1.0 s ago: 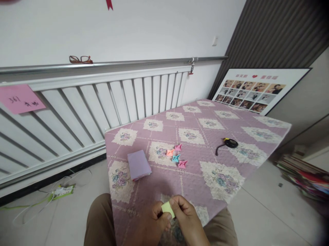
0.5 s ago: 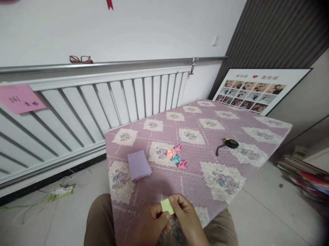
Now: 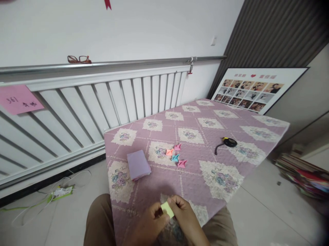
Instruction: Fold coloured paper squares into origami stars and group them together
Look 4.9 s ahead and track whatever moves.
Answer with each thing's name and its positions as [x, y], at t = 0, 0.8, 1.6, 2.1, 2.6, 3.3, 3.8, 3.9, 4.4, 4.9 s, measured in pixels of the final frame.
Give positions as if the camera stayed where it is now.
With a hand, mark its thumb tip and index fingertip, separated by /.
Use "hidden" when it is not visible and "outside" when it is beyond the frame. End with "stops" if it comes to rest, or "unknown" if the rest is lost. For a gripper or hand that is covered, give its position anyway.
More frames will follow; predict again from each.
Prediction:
left hand: [168, 216]/[169, 215] [159, 205]/[161, 206] [158, 204]/[161, 204] [160, 205]/[160, 208] [159, 210]/[159, 212] [160, 222]/[163, 210] [158, 221]/[162, 211] [158, 216]/[161, 213] [158, 207]/[160, 202] [158, 209]/[160, 208]
right hand: [167, 197]/[171, 210] [171, 210]/[166, 208] [171, 208]/[168, 209] [169, 207]/[167, 211] [171, 210]/[168, 214] [175, 216]/[166, 209] [172, 216]/[166, 209] [170, 212]/[168, 212] [169, 209]/[167, 204] [168, 209]/[166, 208]

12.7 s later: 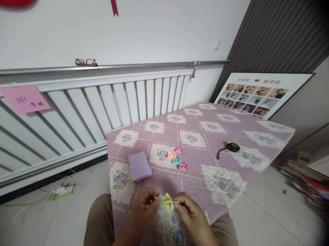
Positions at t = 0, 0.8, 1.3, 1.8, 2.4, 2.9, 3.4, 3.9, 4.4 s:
yellow origami paper: [168, 202] [168, 199] [167, 198] [168, 200] [167, 205] [165, 208] stops
left hand: [156, 200]/[158, 196] [158, 197]/[157, 201] [159, 197]/[161, 197] [159, 200]/[163, 200] [160, 204]/[164, 206] [156, 208]/[161, 210] stops
right hand: [174, 201]/[174, 207] [178, 200]/[176, 204] [177, 199]/[175, 200] [176, 200]/[174, 201] [175, 208]/[171, 204] [171, 220]/[164, 206] [170, 220]/[162, 204] [168, 221]/[162, 207] [168, 223]/[162, 200]

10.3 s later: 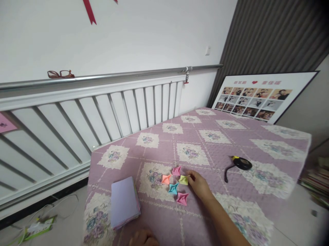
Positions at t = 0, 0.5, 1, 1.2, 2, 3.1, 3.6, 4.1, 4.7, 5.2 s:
right hand: [189, 176]/[186, 174] [203, 185]/[202, 183] [198, 240]/[194, 233] [199, 239]/[194, 231] [196, 180]/[193, 176] [192, 178]/[188, 175] [192, 178]/[188, 177] [192, 177]/[187, 175] [193, 174]/[188, 172] [189, 172]/[186, 165]

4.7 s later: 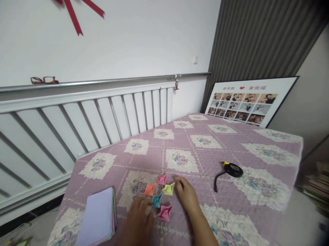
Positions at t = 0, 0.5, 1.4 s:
left hand: [148, 211]/[153, 203] [156, 183]/[155, 174] [156, 184]/[157, 177]
right hand: [178, 182]/[174, 180] [174, 179]/[172, 172] [173, 179]/[172, 170]

